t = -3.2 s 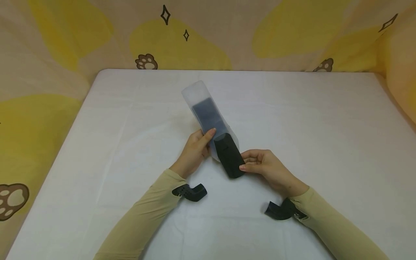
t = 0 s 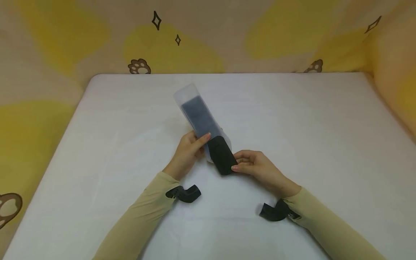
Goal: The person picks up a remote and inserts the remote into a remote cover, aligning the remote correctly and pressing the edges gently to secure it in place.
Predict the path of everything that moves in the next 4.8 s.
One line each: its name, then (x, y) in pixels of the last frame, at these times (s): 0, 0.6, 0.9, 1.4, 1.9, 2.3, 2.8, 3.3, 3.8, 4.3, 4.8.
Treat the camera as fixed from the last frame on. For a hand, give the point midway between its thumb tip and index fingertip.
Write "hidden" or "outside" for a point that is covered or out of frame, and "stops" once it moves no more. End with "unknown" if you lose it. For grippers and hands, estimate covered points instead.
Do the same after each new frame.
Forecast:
left hand: (210, 133) (213, 137) (213, 137) (213, 138) (214, 138) (214, 140) (215, 141) (208, 134) (209, 134) (211, 137) (213, 138)

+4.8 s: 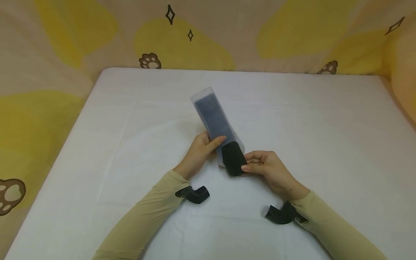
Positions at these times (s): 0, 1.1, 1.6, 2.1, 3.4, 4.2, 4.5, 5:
left hand: (224, 136) (226, 137) (226, 138) (227, 138) (222, 131) (223, 135) (225, 135) (232, 144)

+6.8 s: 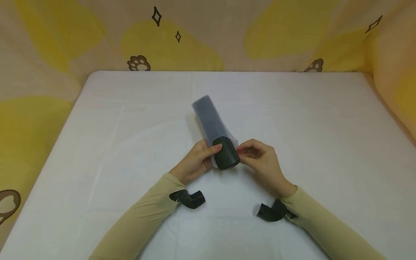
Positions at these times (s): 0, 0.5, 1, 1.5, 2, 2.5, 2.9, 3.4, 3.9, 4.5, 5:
left hand: (222, 144) (223, 145) (222, 144) (221, 142) (217, 141) (214, 137) (216, 137) (217, 139) (217, 140) (217, 138) (216, 136)
right hand: (235, 155) (235, 155) (235, 155) (236, 157) (236, 157) (233, 154) (232, 156) (230, 161) (231, 161) stops

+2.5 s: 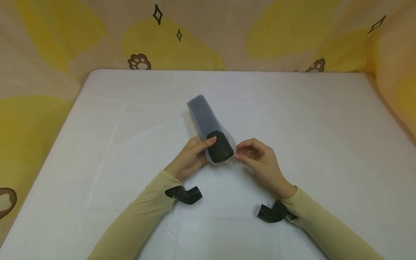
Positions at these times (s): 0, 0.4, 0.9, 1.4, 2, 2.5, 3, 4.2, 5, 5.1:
black remote control: (211, 129) (212, 130) (214, 132) (214, 133) (212, 130) (210, 128) (210, 129) (202, 120) (218, 131) (220, 131)
translucent silicone remote cover: (211, 130) (212, 131) (214, 132) (214, 134) (212, 132) (211, 130) (211, 131) (203, 122) (218, 132) (220, 132)
left hand: (215, 137) (217, 137) (218, 139) (218, 140) (218, 138) (217, 136) (217, 136) (213, 131) (223, 143) (224, 144)
right hand: (234, 154) (233, 157) (231, 161) (232, 162) (231, 165) (232, 165) (234, 161) (230, 166) (229, 133) (227, 131)

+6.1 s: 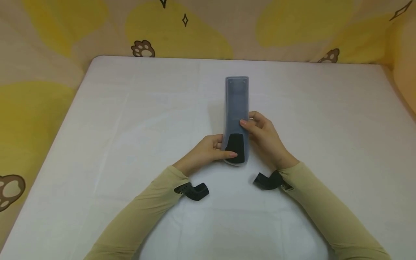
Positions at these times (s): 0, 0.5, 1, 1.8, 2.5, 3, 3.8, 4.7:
black remote control: (237, 121) (239, 117) (240, 117) (248, 112) (246, 113) (243, 114) (242, 118) (244, 118)
translucent silicone remote cover: (237, 121) (239, 117) (240, 118) (248, 113) (246, 114) (243, 115) (242, 119) (243, 120)
left hand: (234, 149) (233, 160) (231, 159) (228, 157) (229, 157) (227, 156) (225, 160) (228, 159)
right hand: (237, 121) (239, 119) (239, 120) (245, 115) (244, 115) (241, 117) stops

